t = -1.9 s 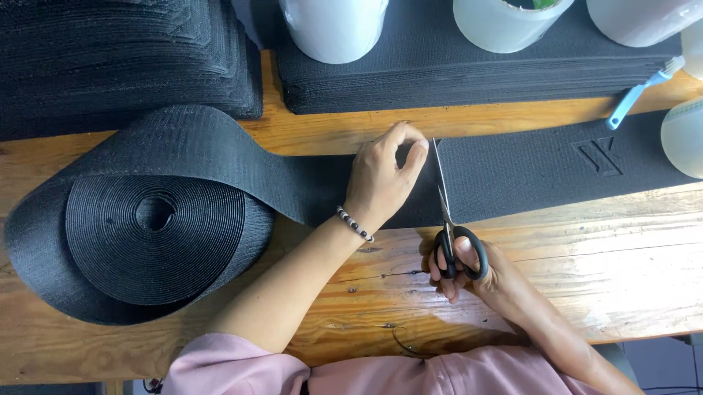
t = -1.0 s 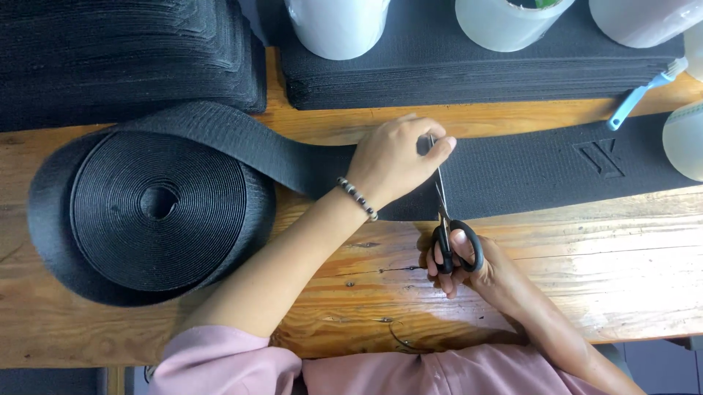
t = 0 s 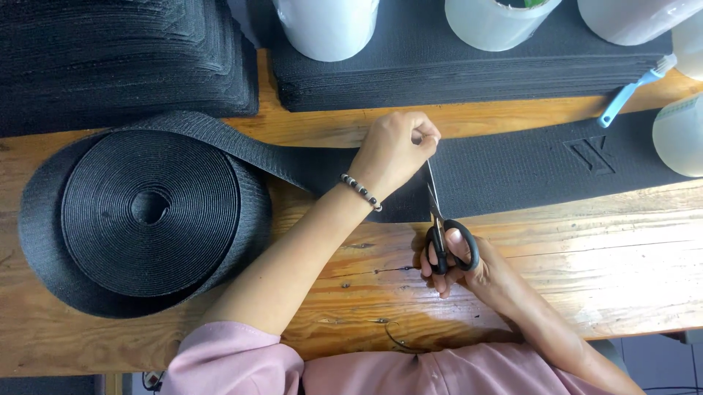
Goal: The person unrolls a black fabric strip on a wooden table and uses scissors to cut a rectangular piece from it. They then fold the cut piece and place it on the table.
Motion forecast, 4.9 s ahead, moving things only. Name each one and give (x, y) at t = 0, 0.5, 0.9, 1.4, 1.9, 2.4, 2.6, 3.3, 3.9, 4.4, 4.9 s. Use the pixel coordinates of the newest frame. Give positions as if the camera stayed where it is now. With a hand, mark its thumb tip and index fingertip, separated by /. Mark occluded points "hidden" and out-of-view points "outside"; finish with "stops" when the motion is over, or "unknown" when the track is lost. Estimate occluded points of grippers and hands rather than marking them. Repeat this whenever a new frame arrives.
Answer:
left hand: (431, 138)/(436, 139) (408, 129)/(402, 116) (408, 140)/(395, 143) (405, 139)/(400, 144) (411, 142)/(399, 145) (411, 139)/(398, 147) (412, 140)/(400, 147) (411, 141)/(399, 148) (409, 134)/(405, 152) stops

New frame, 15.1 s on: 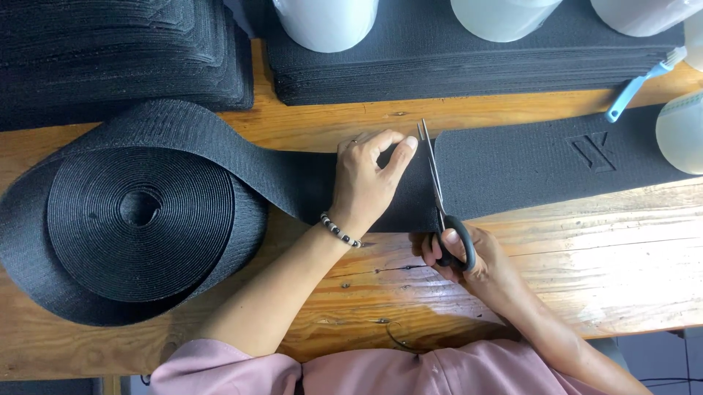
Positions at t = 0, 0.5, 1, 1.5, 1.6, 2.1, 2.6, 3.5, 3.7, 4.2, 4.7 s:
black-handled scissors: (440, 208) (441, 206) (441, 206) (443, 203) (440, 206) (529, 183) (527, 160) (515, 175) (519, 170) (547, 131) (522, 135)
left hand: (414, 138)/(409, 152) (416, 141)/(411, 153) (416, 141)/(412, 154) (421, 147)/(415, 158) (416, 142)/(409, 150) (398, 135)/(387, 140) (428, 147)/(404, 155) (338, 258)/(344, 215) (347, 243)/(348, 206) (416, 164)/(411, 140) (410, 152)/(420, 140)
right hand: (442, 224)/(432, 258) (448, 224)/(432, 254) (440, 221)/(427, 257) (439, 227)/(435, 256) (434, 229)/(429, 260) (504, 233)/(493, 234) (500, 199)/(493, 202) (492, 212)/(493, 209) (493, 205)/(496, 202) (519, 161)/(511, 172) (503, 165)/(504, 175)

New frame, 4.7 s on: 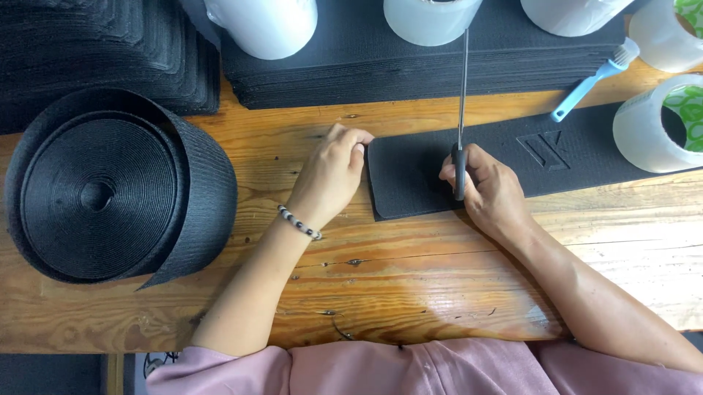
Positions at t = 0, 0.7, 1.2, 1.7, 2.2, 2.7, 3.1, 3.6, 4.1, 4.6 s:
black-handled scissors: (460, 134) (453, 135) (449, 138) (374, 161) (143, 140) (245, 121) (651, 45) outside (662, 104) (662, 104)
left hand: (357, 150)/(368, 140) (370, 149)/(374, 134) (373, 158)/(368, 130) (372, 164)/(366, 146) (363, 159)/(366, 165) (361, 162)/(362, 172) (327, 158)/(339, 139) (273, 149)/(283, 131) (275, 142)/(283, 121) (279, 145)/(280, 120)
right hand: (442, 163)/(448, 173) (441, 161)/(451, 175) (438, 165)/(449, 173) (411, 191)/(421, 169) (200, 158)/(196, 120) (305, 156)/(309, 111) (659, 118)/(697, 54) outside (680, 84)/(658, 99) (520, 134)/(557, 61)

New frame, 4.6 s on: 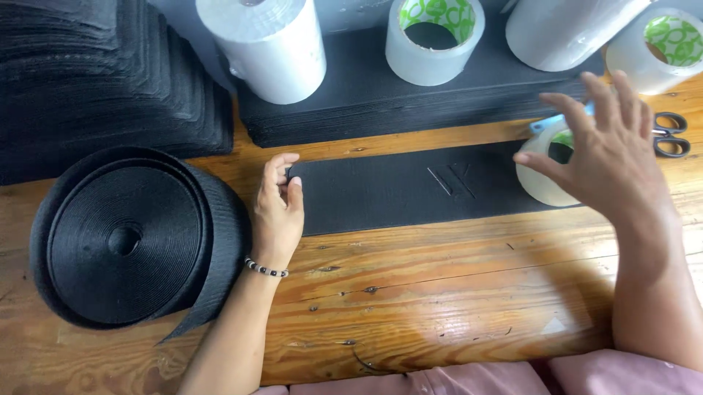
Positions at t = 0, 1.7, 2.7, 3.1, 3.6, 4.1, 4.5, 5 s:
black fabric piece with cut-out logo: (448, 185) (448, 185) (452, 186) (451, 195) (444, 198) (439, 168) (442, 168) (445, 160)
clear tape roll with green core: (552, 163) hidden (686, 156) (686, 156) (686, 156) (686, 156) hidden hidden
small light-blue brush: (552, 121) (552, 121) (595, 96) (605, 89) (632, 99) stops
left hand: (294, 182)/(295, 159) (284, 185)/(287, 160) (292, 175)/(289, 163) (291, 175)/(286, 161) (287, 176)/(282, 162) (271, 169)/(265, 154) (291, 174)/(283, 162) (296, 175)/(284, 178)

